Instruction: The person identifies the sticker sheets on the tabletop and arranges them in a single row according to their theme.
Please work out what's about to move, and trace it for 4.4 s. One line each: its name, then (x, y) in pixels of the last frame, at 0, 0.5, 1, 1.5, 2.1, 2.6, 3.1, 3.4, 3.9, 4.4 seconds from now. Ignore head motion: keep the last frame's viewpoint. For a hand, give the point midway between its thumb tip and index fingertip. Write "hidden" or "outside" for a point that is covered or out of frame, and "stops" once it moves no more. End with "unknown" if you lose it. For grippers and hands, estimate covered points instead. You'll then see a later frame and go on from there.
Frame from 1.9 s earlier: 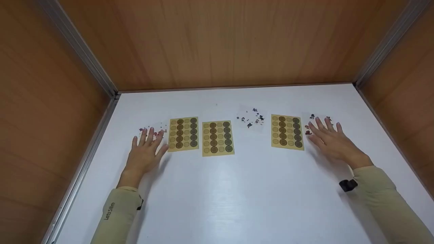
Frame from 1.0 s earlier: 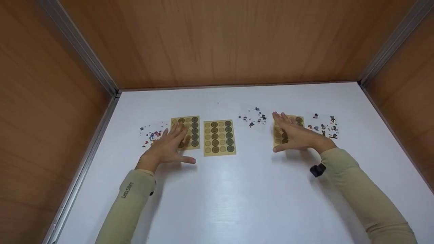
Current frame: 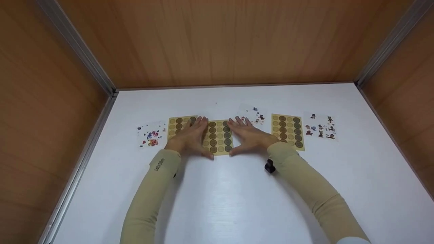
tan sheet of round stickers: (217, 138) (218, 138) (218, 138) (218, 138) (218, 139) (219, 138) (219, 136) (219, 134) (215, 137) (199, 155)
left hand: (208, 138) (210, 139) (210, 139) (209, 139) (210, 141) (210, 141) (209, 140) (205, 130) (191, 136) (186, 149)
right hand: (226, 138) (224, 139) (225, 139) (225, 139) (226, 136) (225, 128) (225, 129) (227, 127) (226, 132) (208, 152)

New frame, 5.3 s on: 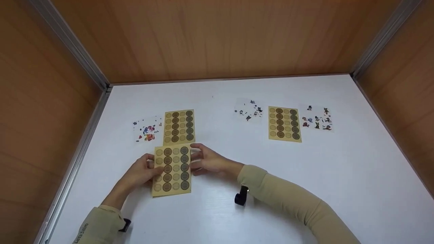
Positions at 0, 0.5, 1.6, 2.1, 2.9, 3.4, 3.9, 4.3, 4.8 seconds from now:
left hand: (159, 165) (157, 165) (169, 163) (166, 161) (166, 156) (162, 125) (173, 123) (176, 122) (177, 121)
right hand: (186, 156) (182, 161) (183, 164) (181, 161) (180, 161) (188, 131) (191, 126) stops

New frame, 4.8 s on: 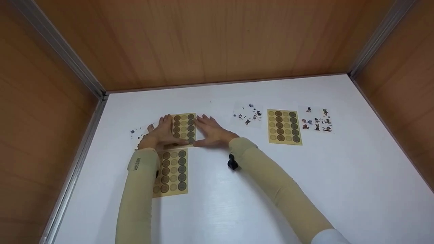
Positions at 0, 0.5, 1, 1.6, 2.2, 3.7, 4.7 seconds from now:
tan sheet of round stickers: (180, 130) (181, 129) (181, 129) (183, 129) (187, 127) (209, 131) (213, 160)
left hand: (176, 128) (178, 127) (178, 128) (178, 126) (183, 123) (193, 126) (195, 155)
right hand: (191, 131) (189, 130) (190, 124) (188, 119) (191, 116) (219, 123) (228, 145)

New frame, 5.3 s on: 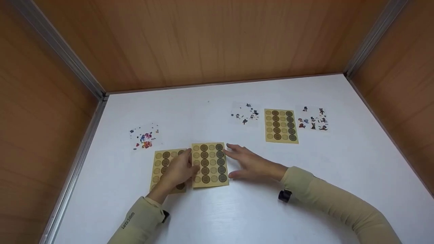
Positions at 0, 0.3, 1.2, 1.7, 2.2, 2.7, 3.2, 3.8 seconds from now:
left hand: (193, 160) (195, 166) (202, 170) (202, 169) unknown
right hand: (223, 162) (222, 167) (218, 170) unknown

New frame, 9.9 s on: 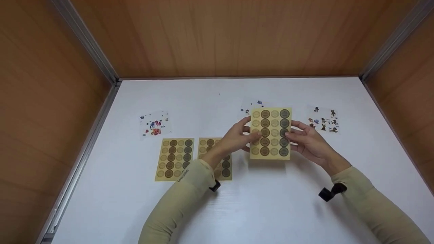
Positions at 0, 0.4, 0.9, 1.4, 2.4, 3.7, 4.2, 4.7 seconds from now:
tan sheet of round stickers: (271, 134) (265, 136) (259, 141) (259, 147) (256, 155) (253, 157) stops
left hand: (256, 124) (250, 128) (243, 134) (241, 139) (237, 145) (242, 157) (249, 168) (249, 171)
right hand: (281, 129) (276, 132) (270, 137) (269, 139) (270, 143) (262, 161) stops

